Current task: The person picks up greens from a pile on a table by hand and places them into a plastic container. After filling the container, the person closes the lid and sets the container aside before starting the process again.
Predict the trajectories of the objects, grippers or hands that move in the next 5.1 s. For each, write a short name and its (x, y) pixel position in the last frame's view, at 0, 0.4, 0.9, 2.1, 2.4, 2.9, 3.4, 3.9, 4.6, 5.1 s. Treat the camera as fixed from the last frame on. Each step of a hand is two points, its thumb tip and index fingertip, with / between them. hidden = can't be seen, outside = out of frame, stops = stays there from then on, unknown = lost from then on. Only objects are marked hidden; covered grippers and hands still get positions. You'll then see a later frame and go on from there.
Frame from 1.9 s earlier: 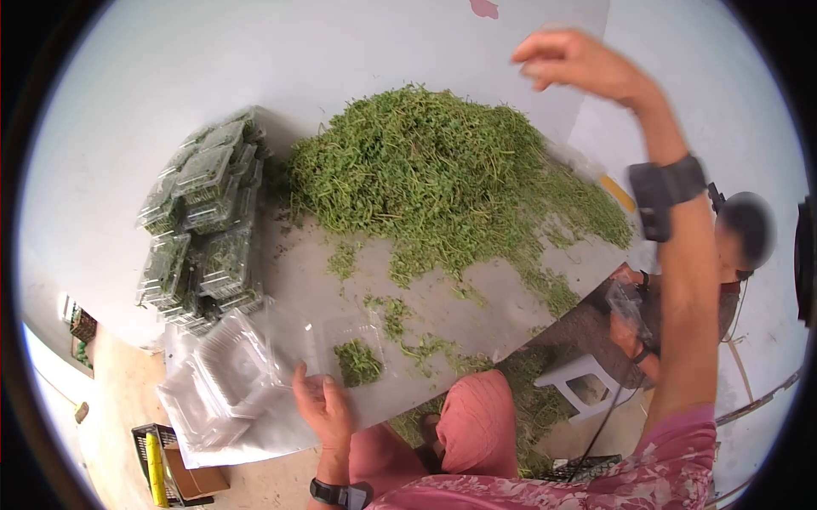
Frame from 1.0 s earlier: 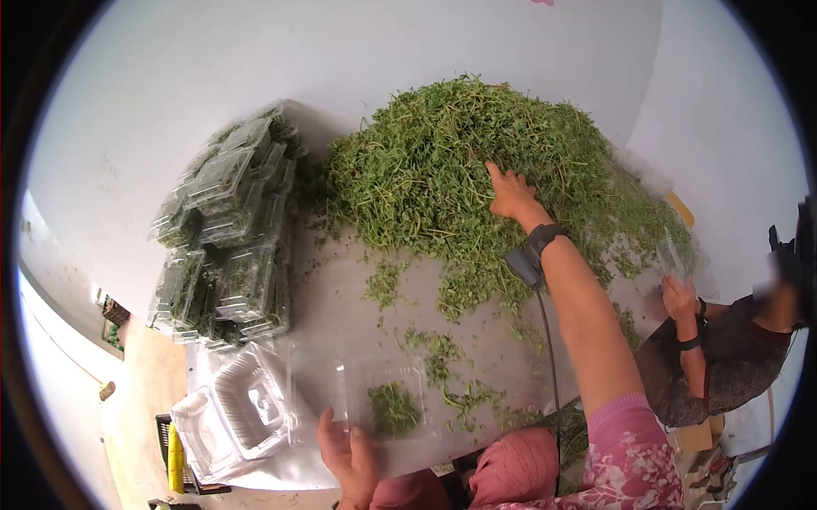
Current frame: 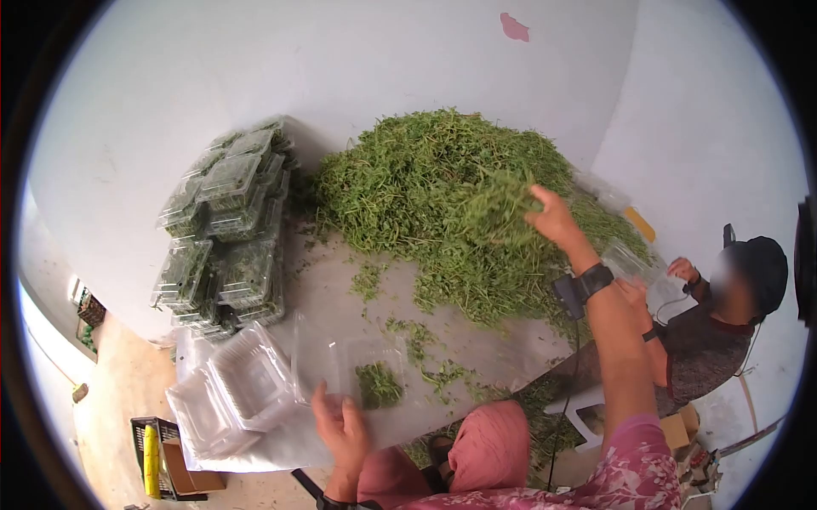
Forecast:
handful of leafy greens: (500, 209) (525, 213) (486, 277) hidden hidden hidden hidden hidden hidden hidden
handful of leafy greens: hidden hidden (477, 212) (511, 231) (487, 296) hidden hidden hidden hidden hidden
handful of leafy greens: hidden hidden hidden hidden hidden (500, 252) (524, 237) (490, 323) hidden hidden
long pale green stem: hidden hidden hidden hidden hidden hidden hidden hidden (515, 222) (518, 300)
right hand: (525, 215)/(530, 185) (544, 198)/(559, 177) (474, 224)/(489, 195) (517, 205)/(538, 181) (504, 264)/(512, 226) (520, 270)/(518, 238) (542, 233)/(564, 203) (523, 278)/(528, 238) (537, 255)/(539, 234) (520, 352)/(513, 337)

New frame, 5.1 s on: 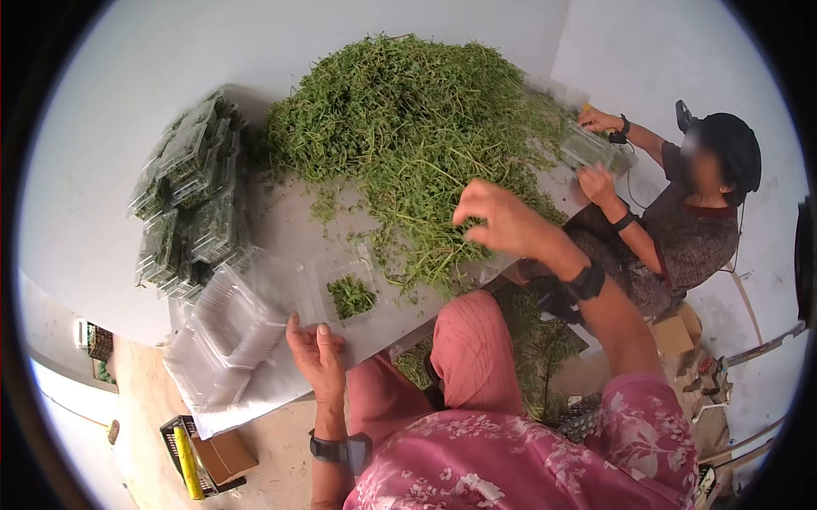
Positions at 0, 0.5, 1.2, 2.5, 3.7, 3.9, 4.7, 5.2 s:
open clear clamshell container with some greens: (346, 289) (346, 289) (346, 289) (346, 289) (354, 280) (352, 284) (350, 285) (329, 276)
small green sprig: hidden (470, 196) (442, 191) (343, 303) hidden hidden hidden hidden
branched leafy green sprig: hidden hidden hidden hidden hidden hidden (442, 156) (311, 294)
left hand: (322, 325)/(297, 312) (323, 329)/(298, 315) (313, 351)/(296, 342) (336, 310)/(335, 311) (372, 320)/(363, 310) (368, 321)/(362, 319) (366, 321)/(359, 307) (333, 310)/(346, 306)
right hand: (471, 233)/(460, 218) (481, 199)/(481, 199) (462, 199)/(452, 200) (349, 295)/(347, 291) (450, 203)/(447, 195) (452, 235)/(448, 216) (447, 158)/(445, 172) (334, 293)/(337, 300)

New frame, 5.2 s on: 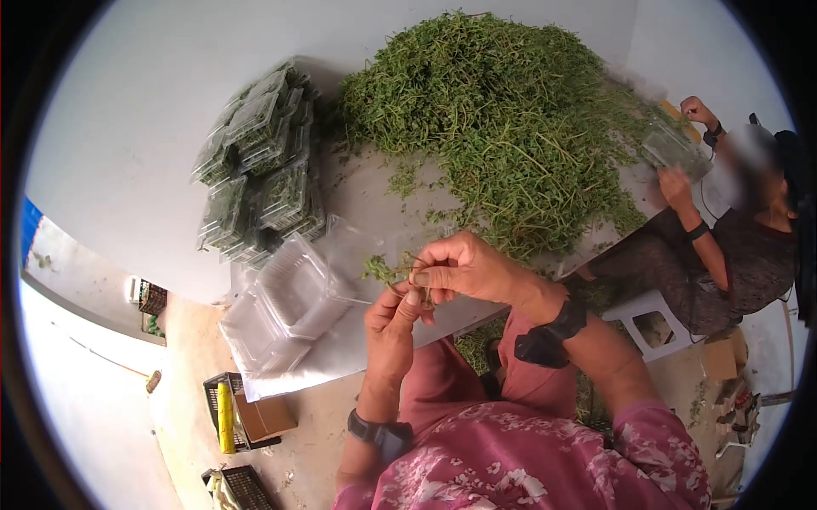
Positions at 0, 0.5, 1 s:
open clear clamshell container with some greens: (408, 254) (408, 254) (447, 304)
branched leafy green sprig: (391, 272) (328, 295) (387, 278)
left hand: (412, 290)/(425, 287) (376, 286)/(378, 292) (420, 291)/(411, 298)
right hand: (417, 274)/(417, 281) (408, 293)/(420, 285) (433, 255)/(449, 259)

